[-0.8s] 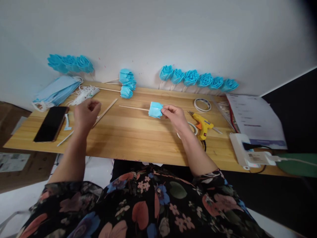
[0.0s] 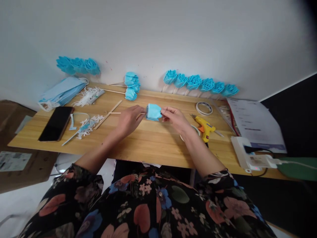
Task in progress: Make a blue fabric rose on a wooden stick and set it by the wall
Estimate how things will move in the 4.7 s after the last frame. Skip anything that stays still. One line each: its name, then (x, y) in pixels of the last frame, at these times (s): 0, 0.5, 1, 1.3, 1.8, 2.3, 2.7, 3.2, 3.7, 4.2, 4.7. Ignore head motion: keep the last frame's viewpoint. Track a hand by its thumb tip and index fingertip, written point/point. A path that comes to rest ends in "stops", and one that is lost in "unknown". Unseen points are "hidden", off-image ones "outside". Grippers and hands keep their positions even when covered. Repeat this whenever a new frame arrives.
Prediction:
blue fabric rose on a wooden stick: (154, 112) (147, 111) (143, 107) (135, 101) (131, 99) (133, 98) (132, 99) (132, 101) (146, 127) (162, 144) (161, 144)
blue fabric rose on a wooden stick: (131, 79) (131, 79) (131, 79) (131, 79) (132, 80) (134, 81) (134, 80) (135, 77) (139, 97) (146, 120) (146, 119)
left hand: (142, 114)/(145, 114) (137, 112)/(139, 113) (120, 92)/(122, 92) (120, 86)/(122, 87) (129, 85)/(127, 85) (129, 81)/(128, 85) (123, 83)/(124, 85) (132, 78)/(128, 80) (137, 93)/(127, 100) (137, 114)/(131, 120) (144, 125)/(140, 112)
right hand: (160, 110)/(162, 113) (155, 108)/(150, 106) (149, 101)/(146, 101) (141, 96)/(138, 95) (136, 95)/(134, 95) (139, 93)/(136, 94) (138, 95)/(136, 95) (136, 97)/(134, 97) (149, 117)/(147, 118) (165, 137)/(165, 136) (163, 137)/(163, 136)

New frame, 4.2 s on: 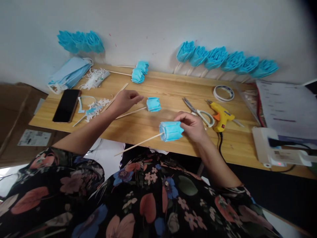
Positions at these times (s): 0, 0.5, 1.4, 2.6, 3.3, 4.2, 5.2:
blue fabric rose on a wooden stick: (170, 131) (169, 130) (164, 115) (164, 112) stops
blue fabric rose on a wooden stick: (154, 104) (154, 104) (159, 80) (163, 89) (167, 89) (166, 88) (165, 91)
left hand: (144, 97)/(138, 104) (151, 110)/(148, 97) (151, 93)/(148, 86) (155, 101)/(155, 101) (156, 104)/(158, 96) (157, 104)/(156, 97) (156, 104)/(160, 84)
right hand: (174, 123)/(174, 122) (172, 123)/(172, 123) (168, 106)/(166, 106) (171, 104)/(169, 105) (173, 104)/(173, 103) stops

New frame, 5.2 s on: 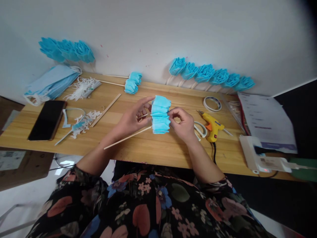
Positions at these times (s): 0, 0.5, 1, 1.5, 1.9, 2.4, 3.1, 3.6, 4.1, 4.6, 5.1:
left hand: (152, 118)/(156, 98) (147, 115)/(157, 104) (149, 118)/(152, 111) (152, 117)/(151, 118) (151, 116)/(149, 118) (151, 115)/(148, 116) (153, 119)/(155, 117) (153, 118)/(153, 117) (151, 115)/(150, 118) (152, 117)/(151, 119) (152, 121)/(154, 118)
right hand: (169, 117)/(167, 117) (168, 117)/(170, 118) (167, 117)/(166, 116) (165, 118)/(163, 117) (164, 118)/(162, 115) (163, 118)/(161, 113) (165, 117)/(164, 118) (165, 118)/(164, 118) (163, 119)/(161, 115) (164, 119)/(161, 118) (166, 120)/(165, 120)

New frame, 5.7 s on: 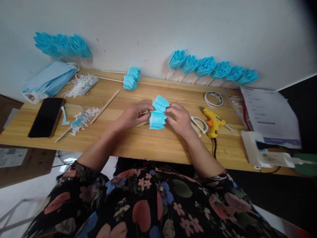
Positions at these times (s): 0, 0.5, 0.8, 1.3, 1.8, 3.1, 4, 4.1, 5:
blue fabric rose on a wooden stick: (158, 120) (157, 122) (156, 122) (158, 120) (159, 116) (152, 120) (125, 71) (125, 73) (123, 74)
blue fabric rose on a wooden stick: (160, 104) (159, 105) (158, 106) (160, 104) (161, 101) (155, 107) (133, 63) (133, 66) (131, 66)
left hand: (152, 114)/(154, 114) (153, 115)/(153, 115) (152, 114)/(152, 116) (149, 110)/(151, 111) (140, 107)/(146, 105) (142, 118)/(146, 116) (119, 71)/(123, 73) (119, 72)/(123, 75) (116, 76)/(120, 71)
right hand: (163, 114)/(163, 115) (163, 115)/(162, 116) (163, 116)/(162, 117) (165, 112)/(164, 114) (166, 111)/(162, 111) (164, 109)/(160, 99) (170, 107)/(166, 98) (169, 108)/(165, 98) (168, 109)/(163, 100)

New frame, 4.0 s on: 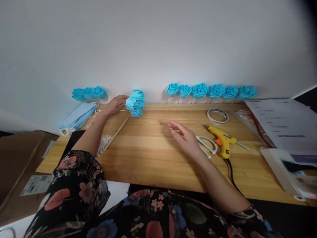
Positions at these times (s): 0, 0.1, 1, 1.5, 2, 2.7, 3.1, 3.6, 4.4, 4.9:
left hand: (127, 104)/(131, 104) (127, 105)/(131, 106) (125, 107)/(128, 103) (127, 113)/(123, 98) (129, 111)/(124, 95) (132, 108)/(127, 95) (132, 111)/(126, 96) (120, 104)/(121, 97) (119, 92)/(120, 92) (124, 92)/(127, 96)
right hand: (172, 131)/(167, 122) (171, 132)/(166, 123) (170, 133)/(165, 125) (159, 126)/(155, 116) (146, 102)/(146, 95) (143, 97)/(141, 96) (146, 98)/(143, 97) (146, 99)/(143, 97) (154, 110)/(151, 103) (145, 97)/(142, 97)

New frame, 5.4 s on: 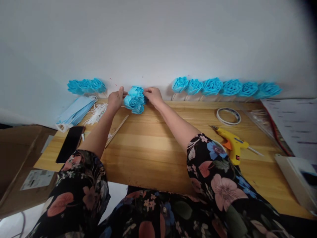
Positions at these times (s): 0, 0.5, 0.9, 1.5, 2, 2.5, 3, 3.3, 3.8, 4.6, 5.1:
left hand: (123, 85)/(127, 96) (111, 88)/(119, 89) (112, 94)/(117, 95) (120, 100)/(121, 96) (119, 99)/(121, 96) (120, 103)/(123, 98) (123, 102)/(127, 100) (123, 102)/(127, 101) (120, 103)/(126, 97) (125, 105)/(128, 103) (123, 104)/(126, 101)
right hand: (143, 92)/(141, 93) (153, 97)/(150, 94) (149, 105)/(146, 103) (146, 102)/(144, 104) (147, 104)/(145, 104) (145, 106)/(144, 108) (147, 106)/(146, 108) (148, 107)/(146, 108) (150, 105)/(147, 105) (151, 96)/(147, 90) (156, 99)/(152, 93)

